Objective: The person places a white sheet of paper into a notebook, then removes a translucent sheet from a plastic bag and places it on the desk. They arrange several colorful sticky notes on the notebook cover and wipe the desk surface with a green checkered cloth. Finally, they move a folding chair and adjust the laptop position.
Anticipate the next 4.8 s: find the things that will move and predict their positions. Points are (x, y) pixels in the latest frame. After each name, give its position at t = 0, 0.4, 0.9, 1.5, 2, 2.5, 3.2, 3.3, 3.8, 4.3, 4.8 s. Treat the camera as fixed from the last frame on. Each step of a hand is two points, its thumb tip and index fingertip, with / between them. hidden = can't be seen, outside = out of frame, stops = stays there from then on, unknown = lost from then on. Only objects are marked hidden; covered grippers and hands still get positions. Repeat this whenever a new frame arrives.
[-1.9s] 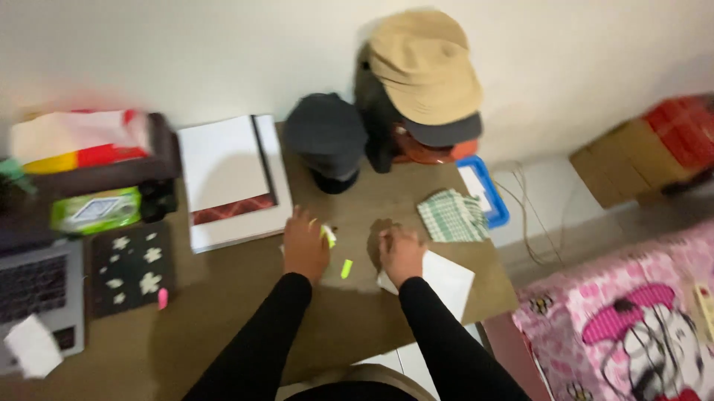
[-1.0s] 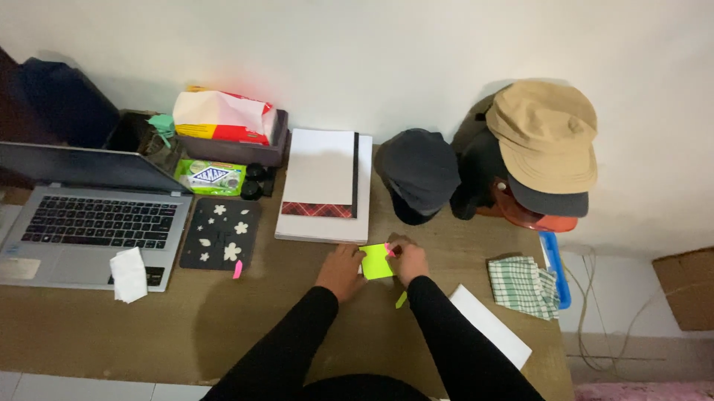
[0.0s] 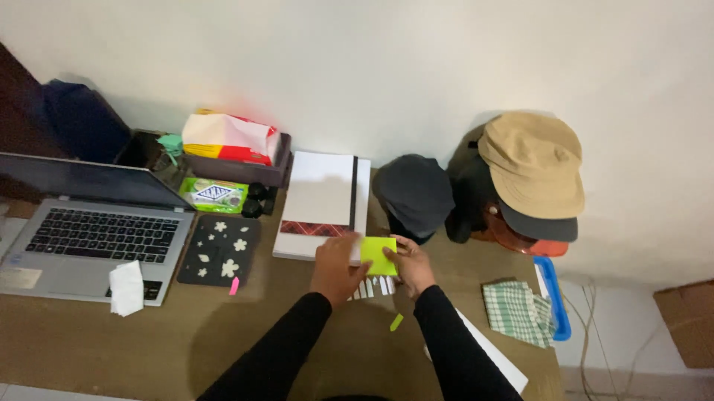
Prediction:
green square sticky note pad: (378, 255) (334, 224) (322, 178) (310, 159) (309, 158) (312, 163) stops
clear strip of colorful arrow flags: (374, 287) (374, 287) (374, 287) (374, 287) (374, 287) (374, 287) (374, 287) (370, 291) (364, 290) (363, 281) (364, 276)
pink arrow flag: (422, 280) (422, 280) (422, 280) (422, 280) (422, 280) (422, 280) (422, 280) (422, 280) (422, 280) (417, 278) (402, 259)
left hand: (368, 262)/(357, 237) (313, 214)/(315, 217) (314, 194)/(293, 170) (311, 214)/(303, 164) (309, 204)/(303, 161) (313, 220)/(309, 167) (338, 289)/(338, 287) (327, 289)/(328, 283) (363, 287)/(361, 281) (359, 279)/(358, 273) (358, 274)/(358, 269)
right hand: (383, 250)/(393, 239) (335, 228)/(349, 221) (329, 174)/(335, 174) (319, 155)/(322, 154) (307, 164)/(312, 154) (325, 170)/(321, 154) (375, 299)/(377, 276) (376, 300)/(380, 285) (381, 280)/(380, 270) (419, 284)/(425, 283) (401, 262)/(398, 262)

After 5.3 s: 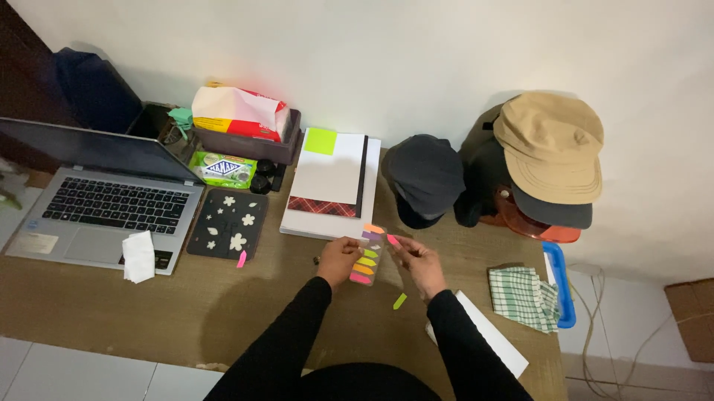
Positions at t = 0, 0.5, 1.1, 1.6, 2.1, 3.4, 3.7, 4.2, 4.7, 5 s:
clear strip of colorful arrow flags: (367, 254) (360, 242) (370, 233) (364, 229) (353, 220) (362, 225) (362, 225) (362, 226) (361, 225) (372, 228)
pink arrow flag: (393, 239) (373, 254) (404, 246) (401, 253) (396, 242) (367, 252) (370, 250) stops
left hand: (361, 252)/(361, 246) (354, 241)/(352, 236) (370, 252)/(364, 243) (360, 250)/(359, 242) (349, 241)/(346, 232) (362, 245)/(363, 240) (363, 246)/(365, 243) (370, 249)/(370, 246) (368, 249)/(367, 243) (368, 254)/(357, 230)
right hand: (393, 245)/(393, 240) (382, 257)/(383, 252) (392, 247)/(401, 236) (390, 254)/(412, 244) (391, 251)/(397, 240) (373, 251)/(379, 249) (376, 247)/(382, 248) (377, 246)/(386, 247) (373, 250)/(376, 237) (371, 259)/(371, 248)

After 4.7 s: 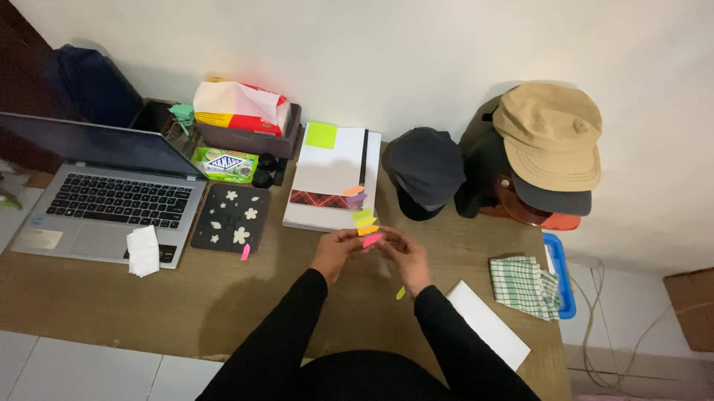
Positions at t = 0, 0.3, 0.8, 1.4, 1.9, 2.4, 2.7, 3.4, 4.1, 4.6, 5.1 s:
clear strip of colorful arrow flags: (363, 216) (373, 219) (378, 215) (380, 215) (377, 216) (380, 218) (382, 216) (382, 217) (381, 218) (372, 231) (359, 235)
pink arrow flag: (371, 239) (375, 243) (377, 240) (377, 241) (375, 242) (374, 242) (375, 242) (376, 242) (374, 243) (373, 256) (365, 259)
left hand: (370, 238)/(369, 233) (370, 243)/(358, 220) (373, 247)/(373, 235) (373, 243)/(371, 233) (366, 248)/(364, 233) (370, 248)/(370, 236) (370, 245)/(372, 236) (369, 241)/(370, 236) (371, 242)/(372, 239) (371, 238)/(369, 236) (354, 233)/(357, 233)
right hand: (375, 239)/(378, 226) (373, 248)/(373, 237) (375, 244)/(380, 236) (379, 246)/(380, 239) (381, 247)/(384, 239) (379, 247)/(380, 242) (382, 241)/(379, 239) (387, 240)/(379, 237) (382, 246)/(378, 243) (384, 256)/(379, 251) (394, 303)/(392, 287)

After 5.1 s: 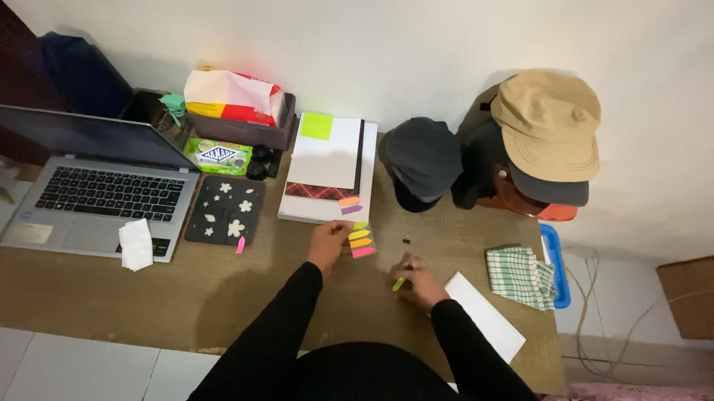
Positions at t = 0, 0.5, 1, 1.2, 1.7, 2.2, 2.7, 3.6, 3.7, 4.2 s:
clear strip of colorful arrow flags: (357, 227) (356, 227) (364, 233) (365, 234) (376, 243) (377, 244) (376, 246) (376, 245) (375, 244) (364, 243)
pink arrow flag: (363, 252) (362, 252) (367, 258) (366, 261) (373, 270) (371, 270) (374, 272) (375, 272) (372, 271) (363, 269)
green arrow flag: (398, 284) (396, 255) (393, 218) (386, 227) (373, 239) (374, 244) (374, 245) (375, 247) (374, 246) (364, 243)
left hand: (351, 226)/(355, 226) (350, 226)/(354, 228) (361, 232)/(364, 233) (361, 231)/(366, 234) (372, 245)/(373, 241) (372, 248)/(373, 241) (372, 249)/(373, 241) (370, 245)/(372, 240) (368, 244)/(369, 239) (355, 241)/(357, 238)
right hand: (392, 296)/(390, 280) (397, 275)/(397, 273) (394, 227)/(402, 222) (388, 233)/(393, 229) (382, 241)/(379, 233) (384, 245)/(381, 240) (381, 246)/(379, 240) (382, 244)/(377, 241) (383, 244)/(382, 240) (365, 248)/(370, 232)

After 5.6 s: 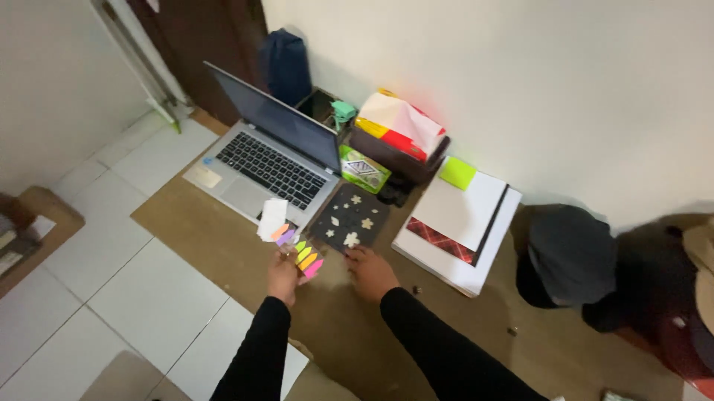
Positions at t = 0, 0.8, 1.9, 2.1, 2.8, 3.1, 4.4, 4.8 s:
clear strip of colorful arrow flags: (298, 251) (402, 249) (434, 259) (434, 259) (434, 260) (436, 260) (475, 190) (474, 187)
pink arrow flag: hidden (436, 263) (478, 274) (476, 274) (467, 289) (464, 283) hidden hidden
left hand: (294, 249)/(296, 247) (425, 251)/(415, 239) (464, 264)/(449, 255) (463, 263)/(447, 254) (473, 286)/(440, 255) (465, 284)/(444, 262) (456, 223)/(468, 189) (459, 221)/(463, 194)
right hand: (350, 273)/(347, 263) (440, 270)/(436, 270) (477, 283)/(483, 291) (476, 282)/(482, 288) (476, 272)/(476, 271) (468, 269)/(466, 270) (478, 190)/(486, 200) (500, 207)/(498, 218)

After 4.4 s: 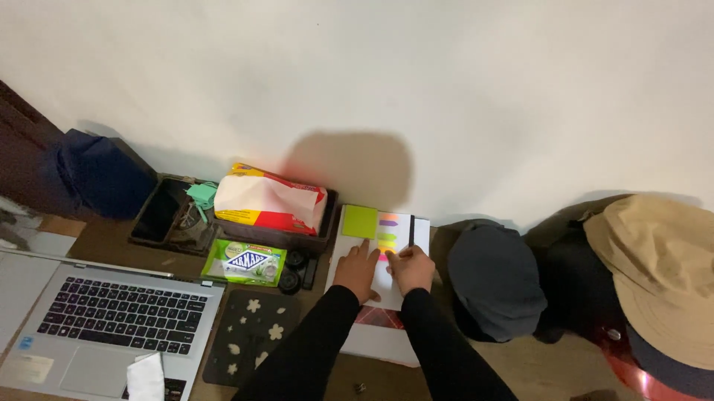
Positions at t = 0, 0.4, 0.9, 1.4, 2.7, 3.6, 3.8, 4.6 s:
small black binder clip: (359, 389) (359, 389) (353, 388) (347, 387) (357, 240) (363, 250) stops
small black binder clip: hidden hidden (472, 395) hidden (363, 240) (372, 251) stops
folded white paper: outside outside outside outside outside outside outside (380, 338)
left hand: (377, 299)/(376, 251) (378, 300)/(372, 266) (372, 396)/(369, 382) (354, 387)/(357, 386) (350, 239)/(355, 241) outside outside (344, 314)/(333, 303)
right hand: (386, 253)/(399, 258) (414, 270)/(418, 281) (455, 389)/(459, 376) (461, 384)/(464, 393) (367, 240)/(366, 233) outside outside (437, 341)/(446, 324)

